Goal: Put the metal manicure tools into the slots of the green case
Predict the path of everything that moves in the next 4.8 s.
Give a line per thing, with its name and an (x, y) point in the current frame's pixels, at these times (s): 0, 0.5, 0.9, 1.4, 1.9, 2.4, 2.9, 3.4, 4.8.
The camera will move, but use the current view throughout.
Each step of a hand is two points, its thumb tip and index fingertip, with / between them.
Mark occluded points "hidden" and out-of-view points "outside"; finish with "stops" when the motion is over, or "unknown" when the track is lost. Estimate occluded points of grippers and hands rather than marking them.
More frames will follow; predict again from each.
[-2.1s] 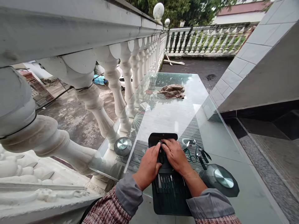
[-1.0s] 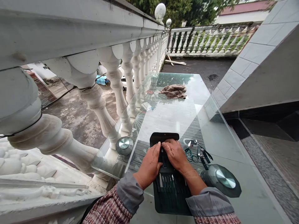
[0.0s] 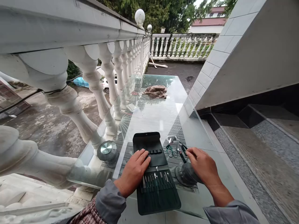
green-handled cuticle nipper: (182, 147) (182, 146) (183, 137) (167, 162) (162, 154) stops
green and silver nail clipper: (182, 156) (182, 156) (182, 156) (182, 156) (182, 156) (182, 156) (182, 156) (181, 154) (155, 143)
right hand: (188, 152)/(187, 153) (188, 149)/(187, 150) (188, 144)/(188, 147) (177, 166)/(178, 170) (170, 159)/(168, 160) (161, 164)/(164, 157) (160, 165)/(163, 159) (176, 154)/(178, 152) (155, 142)/(154, 137)

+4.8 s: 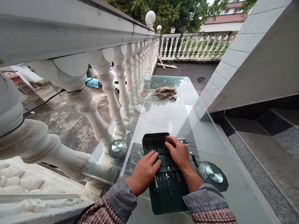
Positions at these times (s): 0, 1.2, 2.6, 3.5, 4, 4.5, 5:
green and silver nail clipper: (166, 144) (166, 154) stops
green and silver nail clipper: (194, 159) (194, 159) (162, 146) (162, 154) stops

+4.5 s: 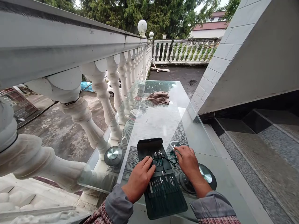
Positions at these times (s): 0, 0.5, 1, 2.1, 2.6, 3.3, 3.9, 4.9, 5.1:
small green scissors: (175, 159) (175, 159) (175, 159) (173, 160) (175, 162) (176, 166) (159, 180) (157, 169) (157, 168)
left hand: (153, 171)/(155, 166) (153, 171)/(155, 166) (153, 172)/(155, 166) (154, 172)/(155, 166) (153, 172)/(154, 166) (146, 168)/(151, 161) (150, 173)/(153, 172) (149, 172)/(148, 157) (150, 172)/(149, 157)
right hand: (176, 152)/(173, 149) (178, 152)/(176, 153) (173, 154)/(173, 155) (172, 153)/(174, 157) (176, 154)/(177, 157) (178, 163)/(178, 167) (165, 182)/(161, 183) (163, 181)/(162, 185) (161, 178)/(160, 182)

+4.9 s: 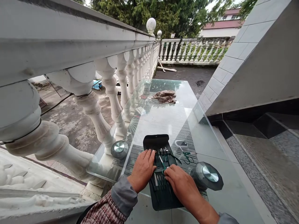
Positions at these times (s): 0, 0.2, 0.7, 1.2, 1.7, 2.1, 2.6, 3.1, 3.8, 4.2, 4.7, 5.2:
small green scissors: (188, 157) (188, 157) (188, 157) (188, 157) (188, 157) (188, 157) (187, 154) (187, 156) (183, 164) (159, 172) (153, 167) (153, 165)
left hand: (155, 166)/(154, 152) (155, 166)/(155, 152) (155, 166)/(155, 152) (155, 166)/(157, 154) (155, 165)/(159, 156) (154, 165)/(158, 156) (152, 161)/(157, 154) (148, 159)/(155, 152) (150, 158)/(153, 152) (156, 171)/(159, 166) (153, 166)/(154, 164) (154, 166)/(153, 167)
right hand: (168, 175)/(167, 179) (167, 172)/(165, 176) (166, 168)/(163, 167) (165, 167)/(164, 168) (169, 161)/(167, 162) (188, 154)/(186, 152) (193, 157)/(192, 159) (191, 160)/(191, 164) (184, 162)/(185, 167) (163, 171)/(165, 176) (159, 177)/(155, 179) (157, 174)/(156, 180)

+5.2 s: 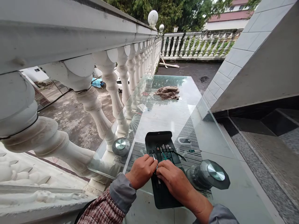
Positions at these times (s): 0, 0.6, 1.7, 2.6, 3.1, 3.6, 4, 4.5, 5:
wide-tipped green nail clipper: (192, 151) (192, 151) hidden (174, 180) (152, 158) (149, 160) (150, 158) (149, 157) (149, 153)
left hand: (157, 164)/(156, 165) (154, 160)/(153, 162) (153, 160)/(156, 159) (147, 158)/(148, 158) (144, 156)/(143, 161) (147, 160)/(146, 163) (148, 161)/(146, 163) (148, 161)/(146, 162) (149, 161)/(150, 159)
right hand: (159, 172)/(159, 178) (158, 165)/(158, 171) (201, 191)/(197, 177) (185, 192)/(177, 189) (158, 165)/(152, 166) (153, 166)/(151, 167) (153, 163)/(151, 163) (154, 157)/(156, 158) (154, 169)/(152, 168)

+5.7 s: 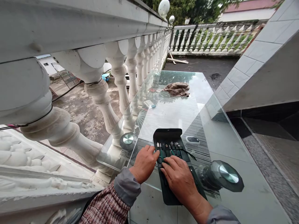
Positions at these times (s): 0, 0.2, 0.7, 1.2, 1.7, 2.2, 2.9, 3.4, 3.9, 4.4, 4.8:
green manicure case: (173, 164) (173, 164) (173, 164) (173, 164) (173, 164) (173, 164) (173, 164) (177, 170) (177, 179) (178, 176) (176, 174)
green-handled cuticle nipper: (183, 151) (183, 151) (183, 151) (183, 151) (183, 151) (183, 151) (183, 151) (183, 151) (183, 151) (183, 151) (183, 157)
left hand: (156, 156)/(158, 154) (157, 157)/(158, 154) (161, 159)/(162, 154) (163, 159)/(165, 155) (161, 162)/(168, 155) (162, 202)/(169, 193) (167, 208)/(161, 205) (171, 208)/(168, 215) outside outside/(184, 199) (197, 223)/(177, 194)
right hand: (164, 166)/(162, 165) (163, 166)/(161, 162) (174, 162)/(170, 153) (186, 162)/(181, 153) (222, 176)/(213, 159) (249, 216)/(230, 189) (203, 192)/(194, 182) (212, 221)/(198, 201) outside/(204, 210) (205, 190)/(195, 182) (198, 182)/(191, 180)

